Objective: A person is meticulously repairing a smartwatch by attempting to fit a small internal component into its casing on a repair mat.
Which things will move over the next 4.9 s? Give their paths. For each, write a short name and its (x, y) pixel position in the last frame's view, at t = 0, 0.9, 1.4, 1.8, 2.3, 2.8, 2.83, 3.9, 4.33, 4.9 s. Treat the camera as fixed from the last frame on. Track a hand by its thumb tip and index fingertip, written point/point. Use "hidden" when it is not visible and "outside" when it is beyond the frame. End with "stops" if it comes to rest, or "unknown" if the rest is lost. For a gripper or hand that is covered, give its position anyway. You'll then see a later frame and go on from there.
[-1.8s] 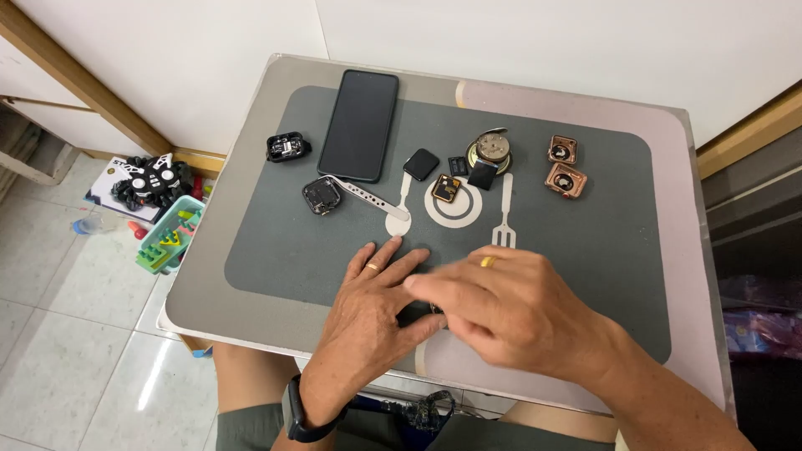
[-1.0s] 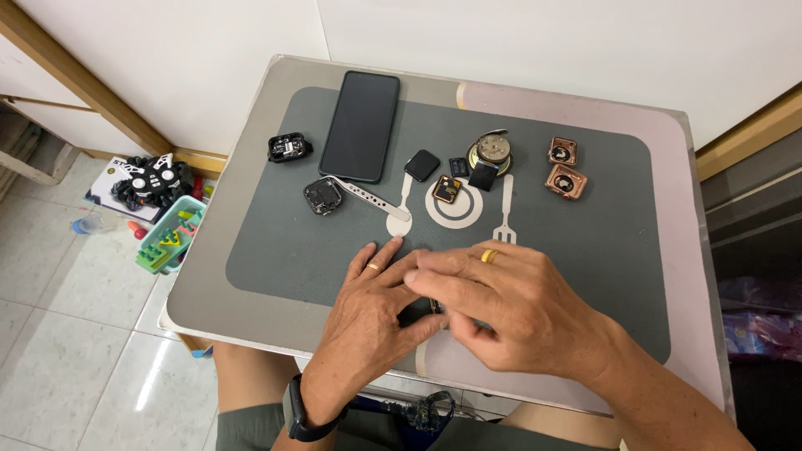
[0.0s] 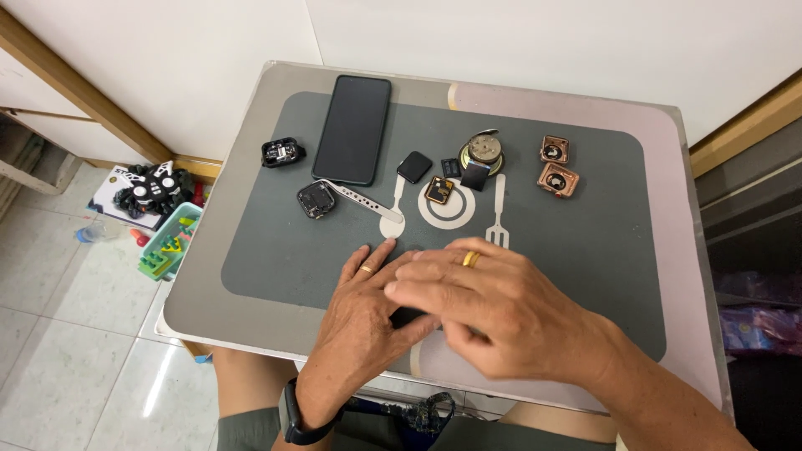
left hand: (439, 313)/(429, 266) (435, 312)/(431, 281) (444, 310)/(435, 272) (442, 308)/(437, 270) (443, 313)/(439, 276) (444, 313)/(432, 281) (444, 313)/(434, 280) (441, 312)/(440, 274) (442, 313)/(433, 282) (442, 316)/(441, 275)
right hand: (444, 302)/(392, 290) (471, 310)/(467, 326) (442, 280)/(432, 287) (452, 283)/(405, 264) (463, 290)/(411, 278) (463, 285)/(413, 284) (458, 281)/(418, 282) (448, 289)/(408, 277) (449, 283)/(416, 271) (451, 280)/(416, 268)

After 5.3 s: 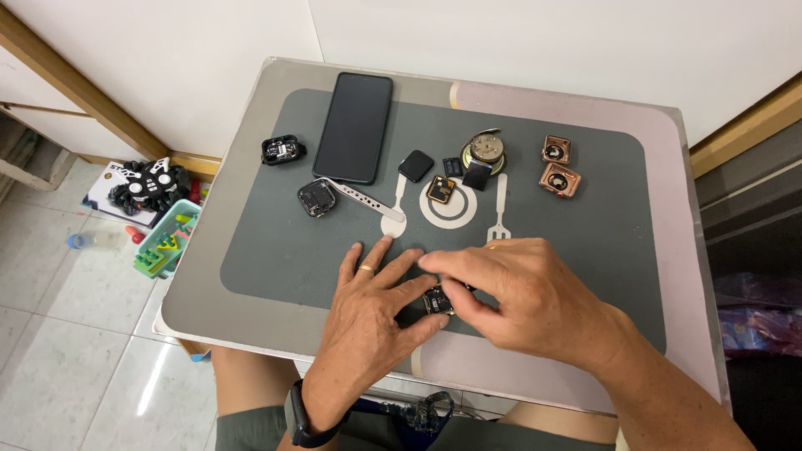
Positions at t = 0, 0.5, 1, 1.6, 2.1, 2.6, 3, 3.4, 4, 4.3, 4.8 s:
open smartwatch body: (437, 299) (440, 301) (438, 303) (433, 304) (437, 292) (433, 286) (435, 283) (434, 283) (435, 283) (432, 289) (433, 303)
small precision screwdriver: (466, 287) (461, 287) (449, 283) hidden hidden hidden (451, 256) hidden hidden hidden hidden
left hand: (445, 319)/(441, 280) (447, 325)/(447, 268) (442, 318)/(440, 275) (436, 319)/(438, 280) (460, 324)/(448, 262) (436, 303)/(431, 260) (436, 304)/(430, 260) (435, 302)/(433, 253) (437, 303)/(431, 264) (440, 301)/(435, 256) (443, 312)/(439, 267)
right hand: (452, 274)/(425, 264) (462, 282)/(423, 261) (439, 285)/(428, 265) (436, 285)/(419, 282) (443, 269)/(417, 249) (427, 262)/(417, 251) (430, 257)/(418, 233) (430, 263)/(401, 245) (422, 257)/(418, 233) (428, 261)/(400, 247) (433, 255)/(408, 246)

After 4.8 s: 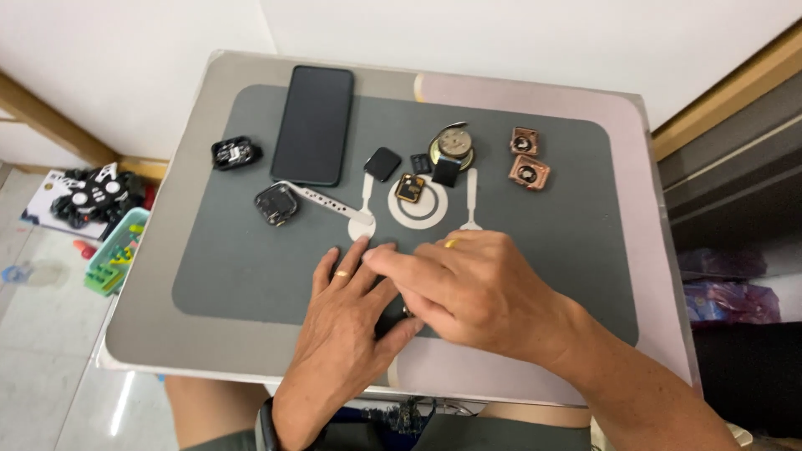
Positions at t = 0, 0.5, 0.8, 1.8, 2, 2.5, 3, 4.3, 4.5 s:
right hand: (403, 263)/(376, 256) (430, 275)/(371, 258) (403, 255)/(382, 258) (407, 275)/(362, 273) (399, 260)/(385, 258) (407, 259)/(385, 267) (416, 266)/(379, 266) (430, 280)/(371, 271) (409, 265)/(400, 278)

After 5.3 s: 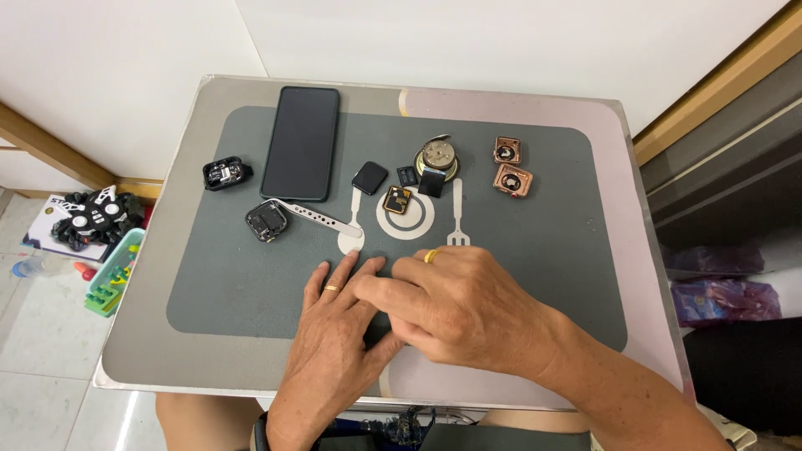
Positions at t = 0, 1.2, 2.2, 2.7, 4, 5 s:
right hand: (402, 281)/(362, 285) (417, 295)/(356, 289) (407, 264)/(367, 271) (390, 272)/(374, 269) (391, 288)/(353, 282) (408, 267)/(380, 280)

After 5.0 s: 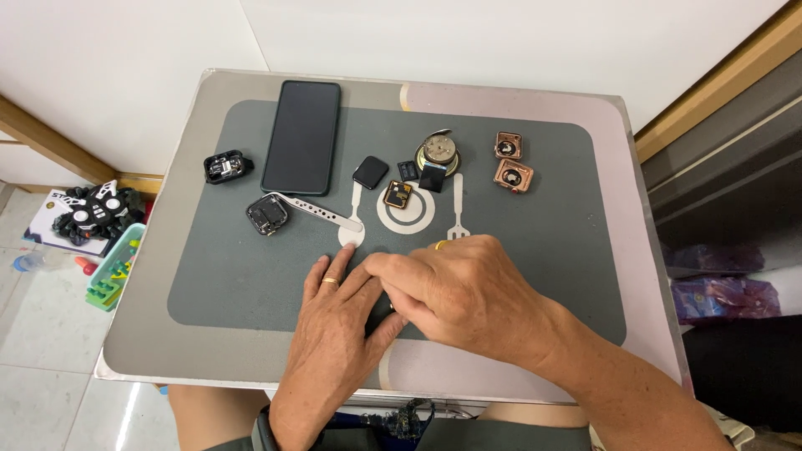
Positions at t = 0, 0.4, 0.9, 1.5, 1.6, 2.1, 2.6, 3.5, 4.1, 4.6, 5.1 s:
right hand: (409, 261)/(381, 272) (411, 273)/(361, 266) (412, 277)/(356, 270) (394, 265)/(369, 264) (392, 262)/(378, 267) (398, 266)/(380, 271) (405, 265)/(384, 272) (403, 265)/(378, 268) (413, 263)/(365, 260) (418, 276)/(368, 264) (415, 277)/(364, 267)

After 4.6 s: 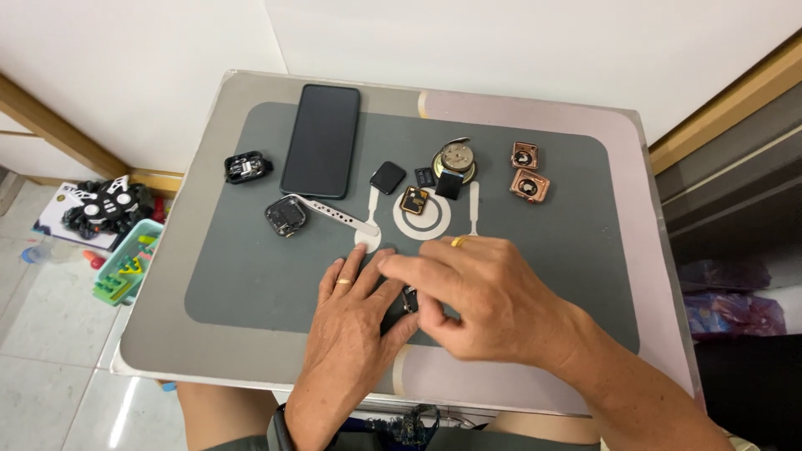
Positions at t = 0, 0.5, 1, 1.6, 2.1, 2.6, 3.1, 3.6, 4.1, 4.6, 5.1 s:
right hand: (435, 281)/(387, 267) (433, 282)/(383, 270) (431, 276)/(384, 272) (414, 266)/(395, 266) (433, 272)/(390, 268) (434, 278)/(386, 270) (434, 284)/(386, 274) (428, 268)/(392, 266) stops

